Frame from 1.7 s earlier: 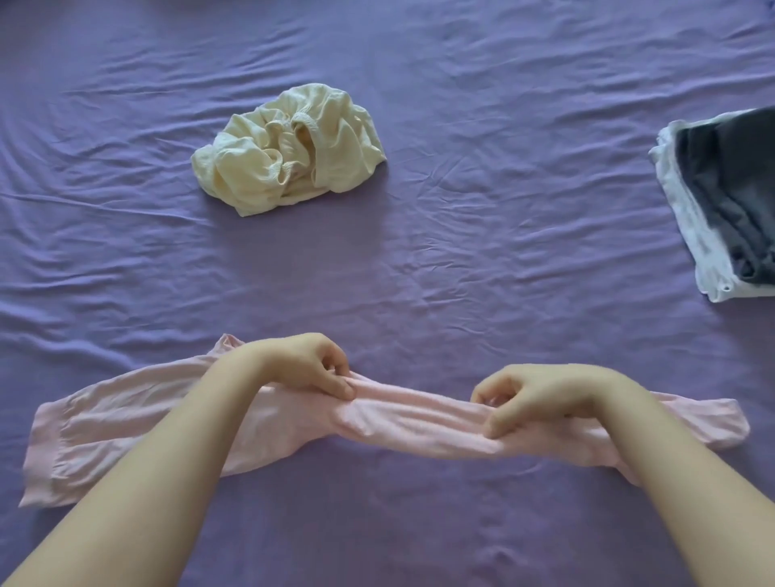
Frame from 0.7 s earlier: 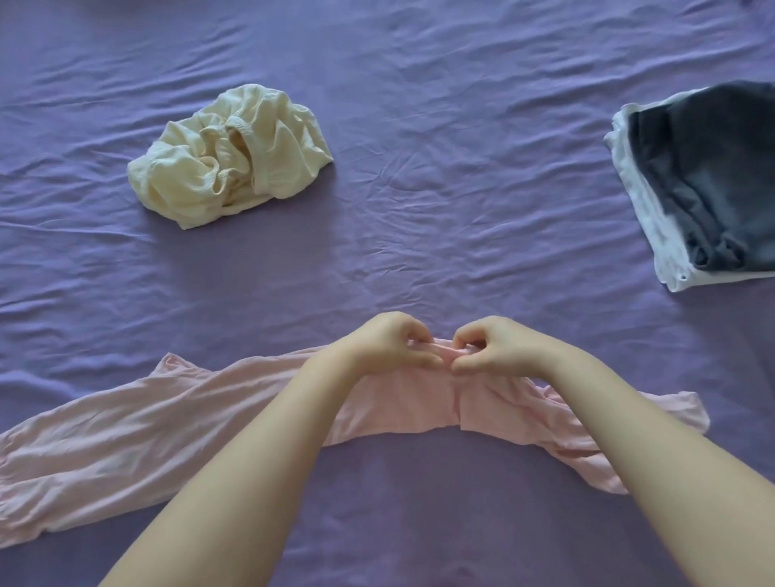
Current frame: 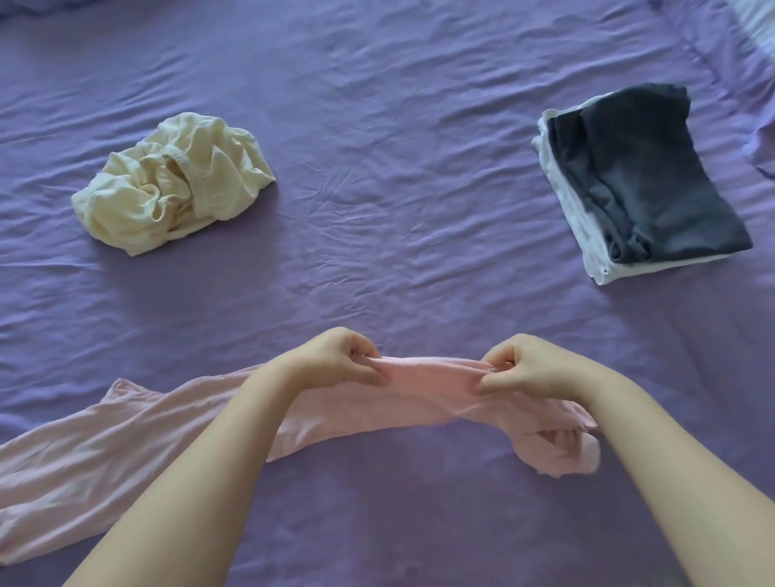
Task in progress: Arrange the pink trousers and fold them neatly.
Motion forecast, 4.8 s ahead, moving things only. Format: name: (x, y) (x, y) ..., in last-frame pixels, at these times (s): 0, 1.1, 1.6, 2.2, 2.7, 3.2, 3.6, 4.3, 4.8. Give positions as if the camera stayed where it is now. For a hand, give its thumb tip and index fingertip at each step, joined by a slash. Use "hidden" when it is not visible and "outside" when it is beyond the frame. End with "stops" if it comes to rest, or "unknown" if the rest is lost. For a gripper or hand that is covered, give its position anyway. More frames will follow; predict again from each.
pink trousers: (309, 414) (326, 397) (331, 394) (330, 392) (283, 373) (382, 379) (380, 377) (389, 391) (365, 369)
left hand: (388, 378)/(381, 373) (384, 335)/(375, 339) (398, 350)/(397, 328) (424, 340)/(387, 345) (451, 335)/(453, 333) (481, 329)/(477, 332) (488, 321)/(474, 328) (465, 322)/(462, 326) (483, 349)/(501, 346)
right hand: (474, 393)/(505, 393) (538, 354)/(544, 354) (459, 336)/(455, 317) (456, 310)/(464, 322) (488, 317)/(488, 312) (481, 362)/(493, 348) (484, 360)/(490, 365) (494, 394)/(510, 396) (591, 310)/(611, 300)

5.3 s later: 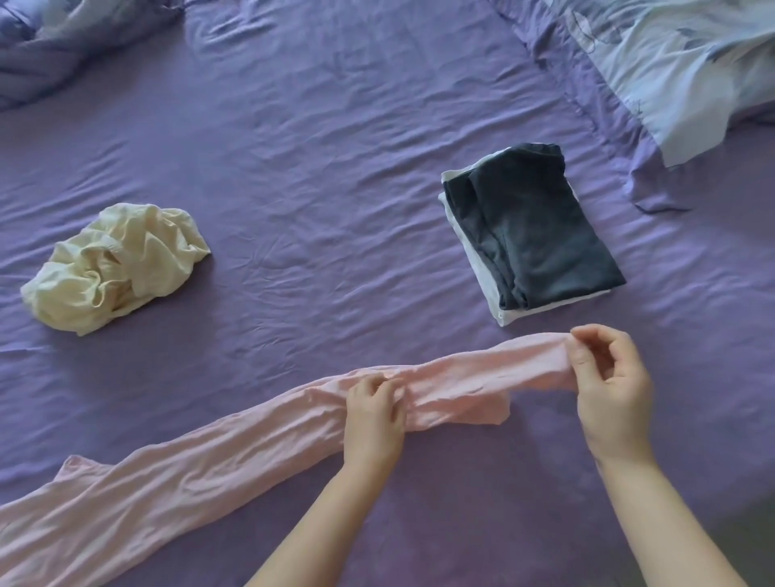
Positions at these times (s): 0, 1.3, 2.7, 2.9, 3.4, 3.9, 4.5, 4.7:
pink trousers: (279, 438) (218, 469) (225, 473) (206, 475) (209, 473) (241, 464) (264, 446) (274, 446)
left hand: (396, 399)/(402, 382) (374, 393)/(380, 364) (220, 393)/(226, 381) (163, 432)/(171, 422) (352, 413)/(359, 394) (375, 371)/(379, 365) (437, 372)/(439, 366) (441, 358)/(437, 361)
right hand: (572, 338)/(571, 331) (388, 414)/(372, 399) (433, 423)/(423, 405) (458, 408)/(455, 393) (444, 396)/(439, 385) (513, 367)/(515, 366) (501, 360)/(508, 360) (539, 342)/(538, 341)

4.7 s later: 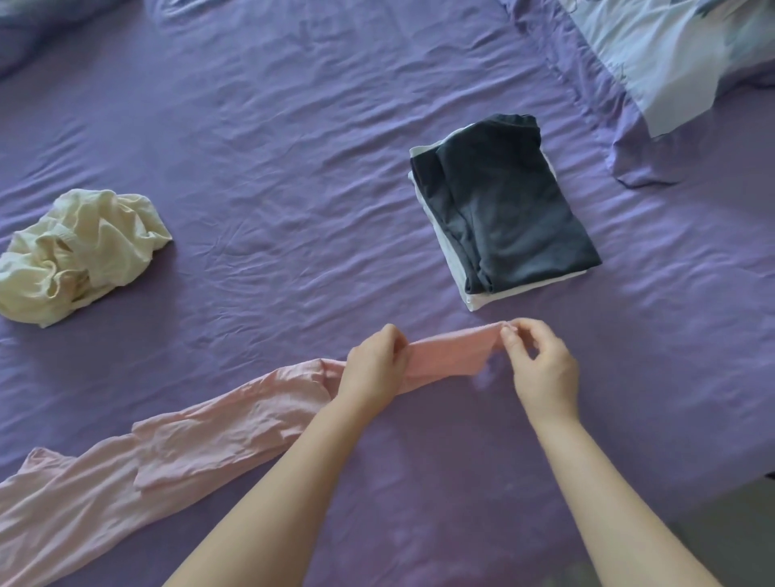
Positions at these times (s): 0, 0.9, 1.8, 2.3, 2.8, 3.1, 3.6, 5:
pink trousers: (224, 438) (197, 436) (231, 430) (223, 441) (220, 437) (217, 441) (171, 459) (162, 462)
left hand: (406, 345)/(402, 348) (482, 281)/(495, 270) (407, 305)/(421, 296) (366, 400)/(376, 379) (362, 412)/(382, 364) (364, 428)/(393, 380) (232, 437)/(232, 399) (330, 408)/(334, 365)
right hand: (505, 327)/(505, 325) (513, 305)/(518, 318) (510, 334)/(512, 327) (513, 330)/(521, 323) (449, 414)/(417, 367) (422, 397)/(391, 347) (329, 394)/(329, 368) (361, 361)/(353, 367)

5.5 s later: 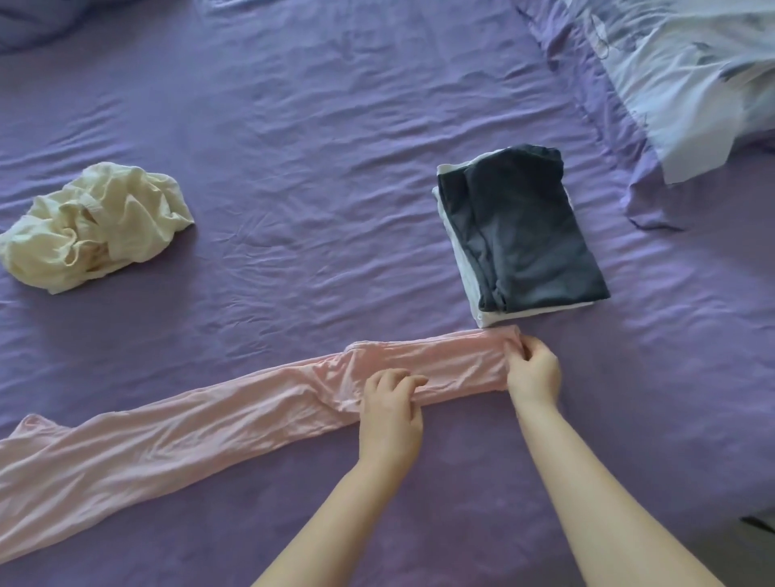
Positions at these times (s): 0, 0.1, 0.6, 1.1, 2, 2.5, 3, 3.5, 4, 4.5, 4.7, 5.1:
pink trousers: (224, 424) (230, 424) (232, 424) (218, 428) (92, 472) (77, 478) (82, 476) outside outside outside outside outside
left hand: (400, 402)/(421, 375) (400, 402)/(418, 374) (384, 412)/(369, 395) (332, 418)/(336, 392) (272, 400)/(269, 396) (177, 424)/(186, 428) (229, 445)/(221, 401) (127, 406)/(163, 417) (24, 473)/(36, 473) outside/(0, 475) (12, 496)/(4, 476) (125, 468)/(112, 439)
right hand: (510, 337)/(508, 338) (516, 335)/(513, 336) (500, 339)/(510, 342) (511, 345)/(521, 335) (296, 437)/(280, 396) (300, 431)/(310, 387) (327, 405)/(314, 373) (133, 466)/(126, 399) (148, 493)/(127, 449) (118, 492)/(130, 458) (117, 487)/(132, 454) (130, 467)/(131, 426)

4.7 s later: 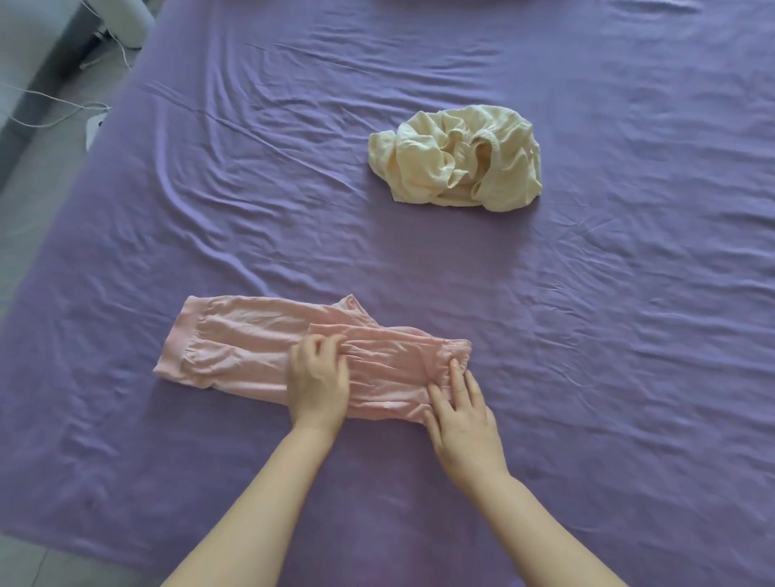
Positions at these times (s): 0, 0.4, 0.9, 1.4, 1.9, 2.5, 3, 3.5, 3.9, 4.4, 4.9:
pink trousers: (315, 353) (323, 362) (273, 358) (233, 343) (231, 343) (297, 338) (563, 365) outside outside outside outside
left hand: (339, 360)/(338, 340) (422, 387)/(411, 353) (366, 336)/(366, 341) (196, 317)/(205, 326) (204, 323)/(189, 319) (252, 280)/(271, 304) (507, 293)/(509, 314) outside outside outside outside
right hand: (425, 402)/(427, 377) (443, 391)/(450, 355) (377, 365)/(371, 330) (301, 357)/(308, 330) (267, 348)/(312, 313) (358, 351)/(362, 339) (613, 366)/(634, 355) outside outside outside outside

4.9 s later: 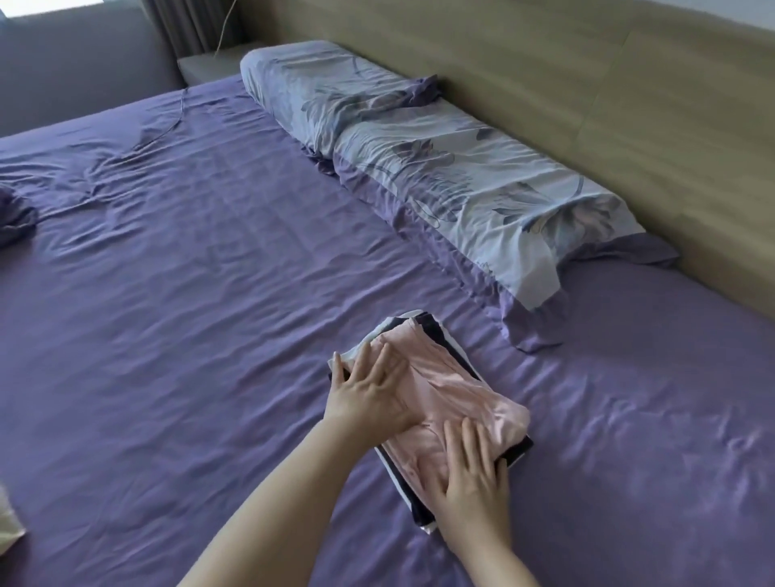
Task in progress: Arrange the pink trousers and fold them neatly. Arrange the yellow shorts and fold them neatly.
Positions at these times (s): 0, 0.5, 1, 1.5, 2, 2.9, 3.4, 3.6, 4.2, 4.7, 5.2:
pink trousers: (438, 405) (402, 390) stops
pale yellow shorts: (8, 523) (8, 523) (8, 523) outside outside hidden hidden hidden hidden hidden hidden
left hand: (424, 410)/(404, 352) (294, 490)/(278, 436) outside outside outside unknown
right hand: (420, 447)/(443, 455) (328, 547)/(360, 484) outside/(25, 571) outside outside unknown

